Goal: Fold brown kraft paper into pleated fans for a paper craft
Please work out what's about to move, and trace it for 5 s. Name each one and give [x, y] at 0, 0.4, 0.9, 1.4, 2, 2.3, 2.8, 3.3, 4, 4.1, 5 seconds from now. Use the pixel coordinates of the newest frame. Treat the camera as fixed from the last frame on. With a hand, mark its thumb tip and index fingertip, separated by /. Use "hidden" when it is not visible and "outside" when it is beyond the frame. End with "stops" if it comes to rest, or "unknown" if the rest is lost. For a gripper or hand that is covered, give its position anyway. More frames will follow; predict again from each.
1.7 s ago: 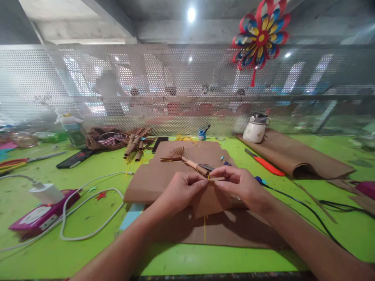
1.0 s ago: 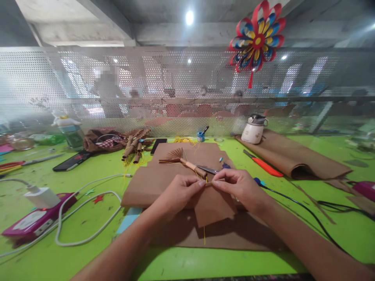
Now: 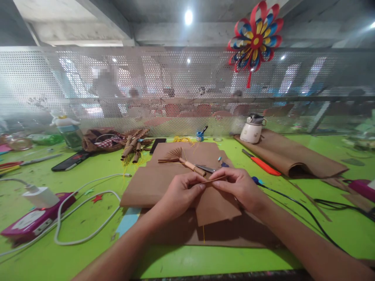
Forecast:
small brown kraft paper sheet: [217, 203] [217, 209] [214, 207] [215, 202] [218, 199] [217, 200] [215, 200] [218, 199] [220, 195] [221, 195] [214, 203]
left hand: [209, 187]/[211, 187] [204, 179]/[210, 188] [210, 186]/[209, 195] [209, 183]/[202, 196] [208, 186]/[206, 198] [208, 187]/[210, 196] [208, 187]/[207, 195] [209, 185]/[208, 193] [210, 184]/[204, 196] [210, 185]/[204, 196] [205, 185]/[201, 189]
right hand: [212, 185]/[210, 182] [214, 188]/[213, 185] [213, 187]/[209, 183] [214, 183]/[209, 179] [211, 183]/[214, 185] [209, 184]/[212, 186] [215, 177]/[218, 181] [212, 177]/[213, 183] [219, 170]/[221, 177] [219, 170]/[220, 177] [228, 172]/[216, 171]

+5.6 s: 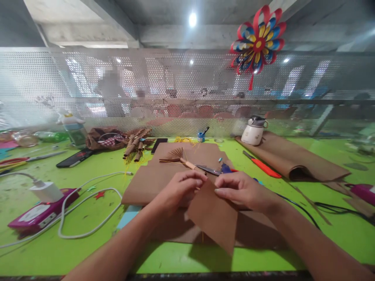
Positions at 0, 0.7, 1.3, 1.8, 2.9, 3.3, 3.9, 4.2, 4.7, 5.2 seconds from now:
small brown kraft paper sheet: [214, 211] [215, 195] [213, 203] [215, 203] [219, 197] [220, 197] [222, 199] [221, 200] [217, 203] [217, 207]
left hand: [204, 185]/[209, 184] [207, 183]/[204, 182] [209, 183]/[205, 198] [208, 185]/[204, 199] [208, 186]/[212, 192] [208, 186]/[209, 198] [209, 188]/[210, 191] [209, 186]/[208, 191] [209, 188]/[210, 194] [209, 187]/[204, 197]
right hand: [216, 194]/[217, 198] [215, 184]/[214, 181] [214, 187]/[207, 189] [218, 186]/[212, 182] [215, 185]/[215, 187] [213, 184]/[213, 188] [215, 182]/[218, 187] [216, 182]/[218, 187] [210, 187]/[213, 190] [216, 185]/[219, 190]

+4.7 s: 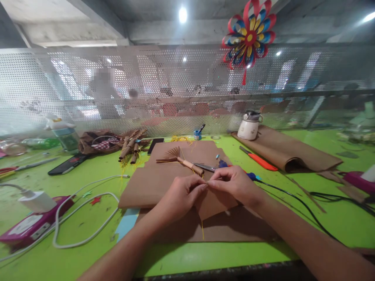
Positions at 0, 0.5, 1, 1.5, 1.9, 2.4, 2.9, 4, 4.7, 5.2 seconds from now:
small brown kraft paper sheet: [215, 201] [215, 204] [217, 197] [214, 190] [203, 189] [209, 201] [208, 196] [213, 197] [213, 196] [215, 200]
left hand: [206, 186]/[208, 192] [207, 185]/[202, 196] [204, 186]/[199, 194] [201, 182]/[199, 186] [211, 196]/[214, 204] [207, 184]/[203, 185] [203, 177]/[206, 190] [206, 185]/[208, 192] [202, 188]/[203, 195] [206, 191]/[209, 195]
right hand: [208, 185]/[211, 188] [213, 183]/[216, 188] [216, 175]/[219, 184] [219, 166]/[212, 166] [218, 185]/[214, 190] [209, 186]/[209, 188] [211, 183]/[205, 183] [210, 183]/[214, 190] [213, 181]/[213, 187] [209, 186]/[208, 190]

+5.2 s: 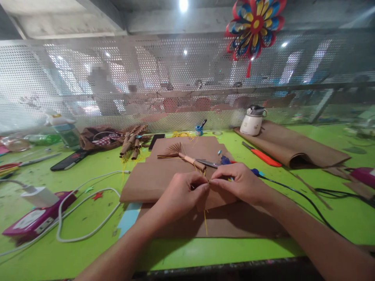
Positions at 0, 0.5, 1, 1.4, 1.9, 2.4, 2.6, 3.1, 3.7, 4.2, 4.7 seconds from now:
small brown kraft paper sheet: [217, 196] [217, 193] [218, 190] [220, 190] [237, 198] [213, 201] [214, 198] [212, 188] [210, 194] [213, 194] [217, 191]
left hand: [207, 187]/[211, 191] [207, 184]/[206, 195] [207, 183]/[200, 191] [208, 182]/[204, 190] [213, 193]/[213, 195] [203, 169]/[207, 176] [210, 184]/[209, 185] [206, 179]/[206, 177] [210, 181]/[207, 196] [207, 181]/[209, 193] [209, 183]/[212, 185]
right hand: [211, 182]/[210, 186] [216, 178]/[220, 182] [222, 170]/[225, 176] [219, 175]/[214, 168] [229, 187]/[214, 178] [213, 190]/[218, 197] [212, 183]/[214, 190] [217, 178]/[210, 177] [215, 182]/[207, 183] [216, 189]/[207, 177] [215, 181]/[216, 182]

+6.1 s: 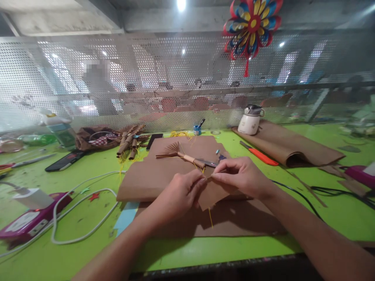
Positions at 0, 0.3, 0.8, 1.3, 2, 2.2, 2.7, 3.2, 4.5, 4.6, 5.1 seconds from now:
small brown kraft paper sheet: [214, 193] [215, 191] [215, 182] [210, 186] [208, 185] [209, 186] [208, 187] [206, 191] [213, 188] stops
left hand: [207, 181]/[199, 196] [207, 180]/[197, 195] [203, 176]/[199, 187] [206, 178]/[210, 185] [202, 176]/[200, 181] [203, 180]/[205, 177] [204, 180]/[203, 179] [206, 179]/[203, 197] [207, 182]/[207, 195] [207, 182]/[204, 196] [206, 181]/[202, 194]
right hand: [214, 177]/[216, 180] [217, 173]/[221, 178] [223, 159]/[215, 161] [218, 181]/[212, 184] [214, 177]/[207, 175] [215, 178]/[206, 177] [214, 178]/[207, 177] [212, 181]/[205, 183] [210, 178]/[211, 183] [211, 178]/[211, 182] [214, 174]/[216, 178]

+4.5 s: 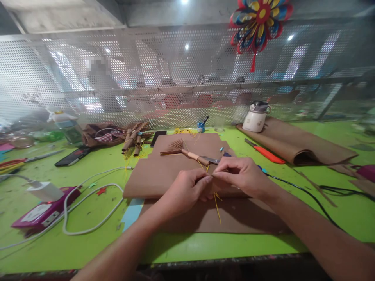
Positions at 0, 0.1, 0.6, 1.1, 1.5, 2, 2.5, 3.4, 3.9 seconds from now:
small brown kraft paper sheet: [218, 185] [218, 185] [217, 182] [218, 179] [218, 172] [216, 177] [217, 190] [210, 186] [212, 187]
left hand: [212, 179]/[211, 192] [212, 178]/[209, 192] [210, 178]/[206, 190] [209, 179]/[205, 188] [210, 176]/[210, 181] [221, 189]/[225, 201] [211, 182]/[211, 181] [209, 176]/[207, 191] [210, 178]/[211, 191]
right hand: [215, 175]/[216, 180] [215, 175]/[215, 179] [219, 170]/[221, 175] [222, 165]/[222, 170] [227, 152]/[221, 157] [224, 182]/[217, 185] [214, 183]/[212, 187] [213, 178]/[207, 179] [217, 180]/[210, 180]

